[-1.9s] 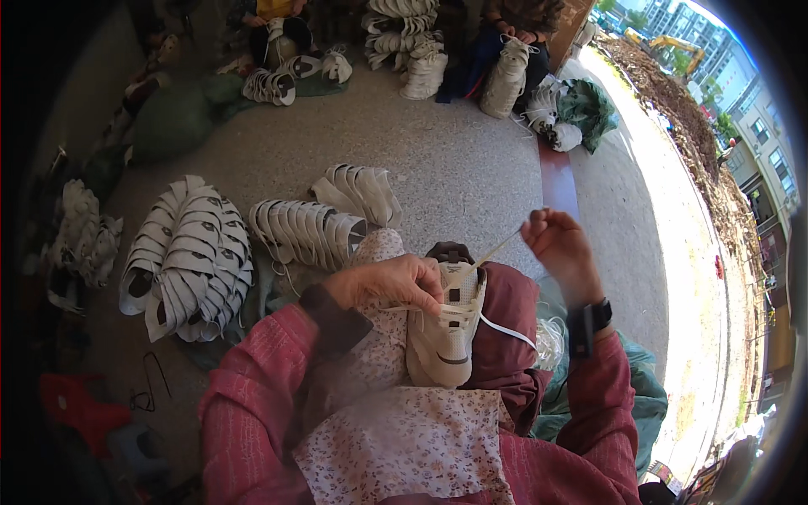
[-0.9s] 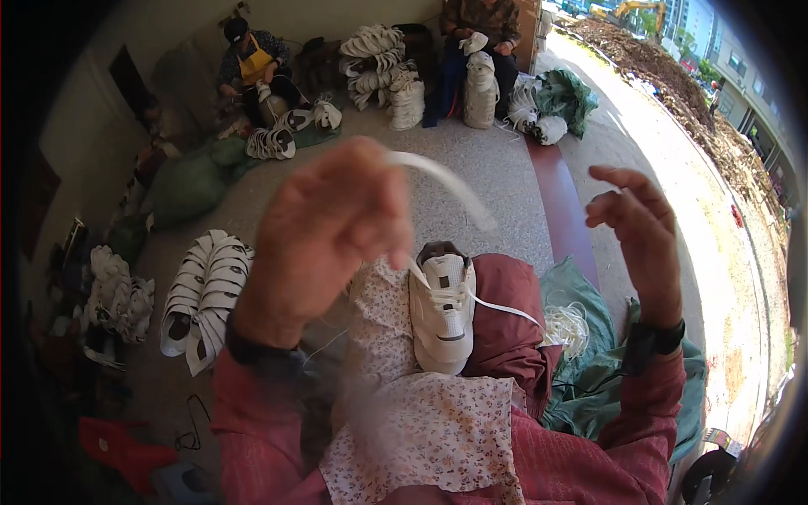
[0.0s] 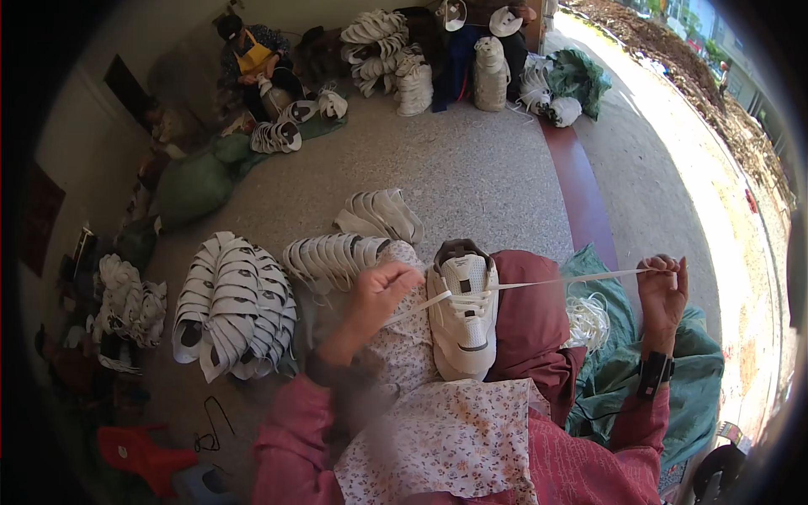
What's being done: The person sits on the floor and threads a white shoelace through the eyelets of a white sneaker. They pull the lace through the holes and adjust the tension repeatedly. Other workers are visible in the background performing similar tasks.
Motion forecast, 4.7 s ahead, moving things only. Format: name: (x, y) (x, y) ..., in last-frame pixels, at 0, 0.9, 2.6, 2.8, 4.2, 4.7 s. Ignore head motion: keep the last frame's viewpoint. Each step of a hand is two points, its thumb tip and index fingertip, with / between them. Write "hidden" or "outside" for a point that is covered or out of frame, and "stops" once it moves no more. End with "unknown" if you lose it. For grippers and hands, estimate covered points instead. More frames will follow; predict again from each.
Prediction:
left hand: (416, 274)/(420, 280) (453, 283)/(446, 285) (460, 288)/(455, 286) (463, 287)/(459, 285) (458, 291)/(454, 284) (456, 290)/(453, 271)
right hand: (683, 259)/(678, 273) (652, 275)/(645, 263) (487, 286)/(491, 283) (483, 285)/(485, 285) (485, 285)/(486, 278) (497, 300)/(497, 294)

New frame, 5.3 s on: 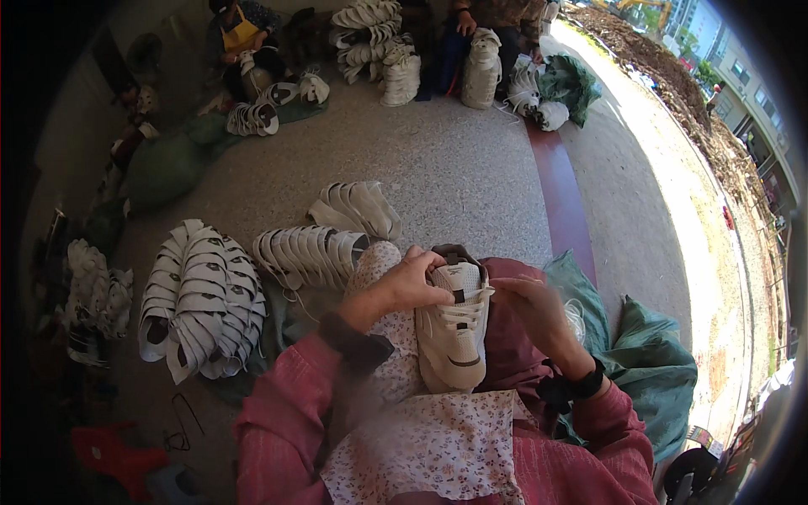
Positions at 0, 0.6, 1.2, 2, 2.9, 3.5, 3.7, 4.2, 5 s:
white sneaker: (453, 323) (456, 325) (457, 325) (458, 325) (473, 318) (454, 324) stops
left hand: (449, 300)/(441, 260) (449, 304)/(453, 265) (450, 302)/(457, 269) (439, 304)/(444, 296) (225, 251)/(221, 255) (428, 315)/(430, 295) (443, 308)/(444, 290) (445, 308)/(446, 298) (442, 297)/(440, 306)
right hand: (502, 302)/(495, 285) (480, 303)/(480, 299) (472, 304)/(470, 300) (474, 298)/(472, 289) (518, 294)/(520, 275) (484, 310)/(480, 301) (478, 307)/(472, 299) (483, 313)/(479, 305) (495, 287)/(499, 286)

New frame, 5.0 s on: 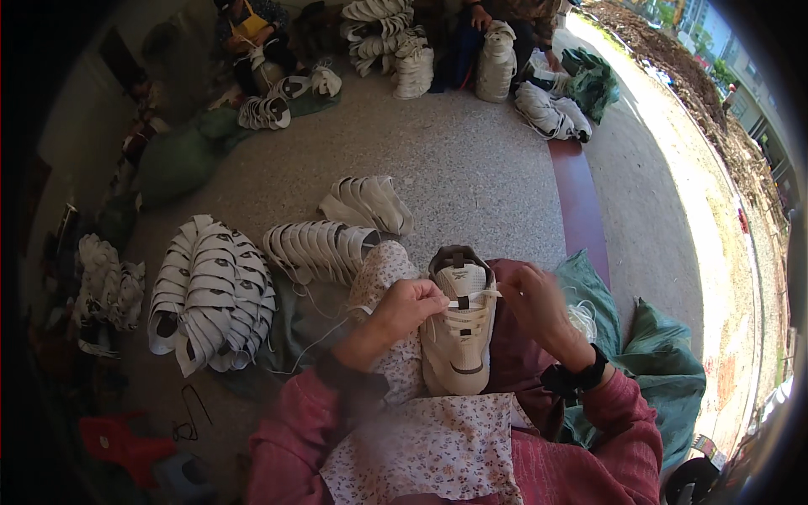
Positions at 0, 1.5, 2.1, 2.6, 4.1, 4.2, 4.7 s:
white sneaker: (458, 324) (453, 322) (455, 325) (454, 327) (437, 323) (436, 333) (455, 320)
white shoelace: (465, 312) (452, 310) (466, 309) (464, 316) (452, 303) (430, 282) (456, 307)
left hand: (446, 300)/(444, 309) (370, 306)/(366, 298) (472, 294)/(471, 287) (475, 302)/(474, 296) (428, 258)/(425, 255) (324, 159)/(318, 160) (389, 309)/(387, 305)
right hand: (501, 291)/(506, 289) (613, 323)/(608, 319) (516, 295)/(510, 291) (498, 310)/(489, 312) (479, 296)/(472, 275) (477, 296)/(467, 276) (498, 286)/(490, 279)

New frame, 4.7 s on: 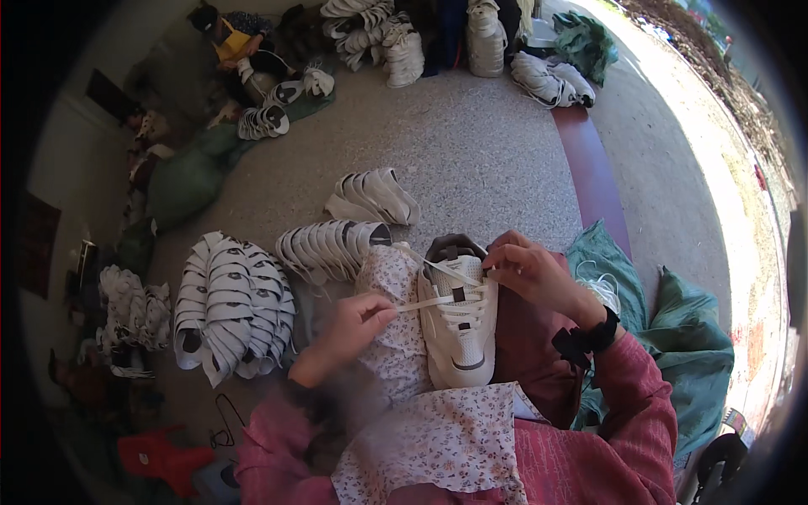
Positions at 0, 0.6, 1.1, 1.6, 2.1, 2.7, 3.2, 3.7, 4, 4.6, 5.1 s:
white shoelace: (454, 300) (463, 309) (464, 306) (462, 302) (448, 306) (463, 302) (435, 313) (433, 308) (456, 308) stops
left hand: (388, 308)/(387, 303) (464, 282)/(462, 272) (482, 263)/(459, 260) (454, 221)/(438, 239) (387, 325)/(422, 334) (242, 310)/(251, 300) (184, 431)/(191, 437) (326, 297)/(342, 303) (424, 302)/(421, 300) (435, 299)/(430, 303) (434, 301)/(436, 280)
right hand: (496, 275)/(488, 268) (502, 294)/(497, 284) (496, 292)/(501, 286) (500, 303)/(506, 294) (471, 287)/(463, 279) (659, 301)/(651, 325) (518, 285)/(515, 278) (458, 309)/(455, 305) (457, 289)/(453, 285) (451, 297)/(447, 290) (451, 296)/(445, 288)

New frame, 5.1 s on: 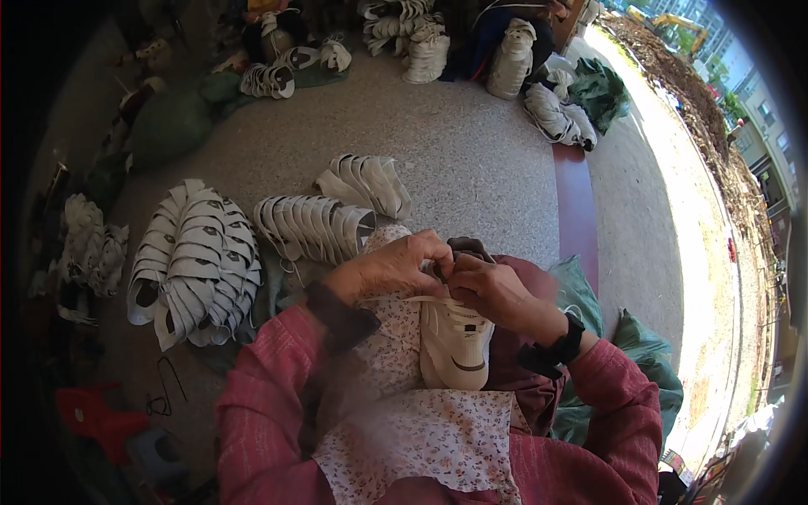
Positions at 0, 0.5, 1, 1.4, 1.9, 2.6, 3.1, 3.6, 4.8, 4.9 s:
white sneaker: (456, 322) (459, 319) (465, 318) (468, 329) (471, 316) stops
white shoelace: (462, 313) (474, 309) (474, 306) (496, 301) (495, 301) (463, 290) (471, 303) (469, 303) (467, 289) (466, 290)
left hand: (443, 297)/(447, 277) (452, 308)/(450, 300) (455, 302)/(460, 297) (491, 308)/(506, 291) (434, 333)/(417, 350) (394, 268)/(397, 252) (487, 278)/(486, 275) (487, 282)/(488, 279) (390, 263)/(385, 259) (405, 289)/(399, 286)
right hand: (458, 296)/(454, 287) (521, 233)/(505, 244) (640, 219)/(637, 218) (619, 239)/(612, 225) (656, 261)/(648, 253) (547, 256)/(541, 257) (513, 298)/(505, 302) (502, 288)/(500, 293) (513, 276)/(501, 268) (513, 278)/(502, 270)

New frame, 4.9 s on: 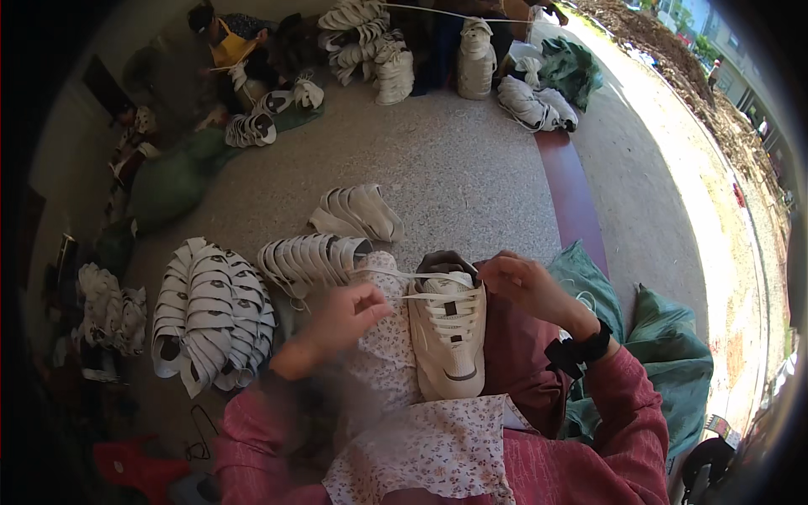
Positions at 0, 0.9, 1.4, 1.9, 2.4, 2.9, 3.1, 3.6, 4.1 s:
left hand: (388, 312)/(383, 310) (317, 253)/(336, 254) (265, 255)/(281, 250) (301, 282)/(317, 285) (413, 306)/(411, 307) (417, 300)/(412, 304) (413, 301)/(408, 304) (418, 332)/(411, 321) (429, 290)/(423, 304)
right hand: (493, 283)/(481, 276) (481, 293)/(486, 285) (486, 290)/(488, 286) (449, 287)/(445, 285) (441, 298)/(437, 292) (440, 300)/(432, 294) (439, 299)/(435, 294) (464, 269)/(471, 267) (532, 250)/(531, 239)

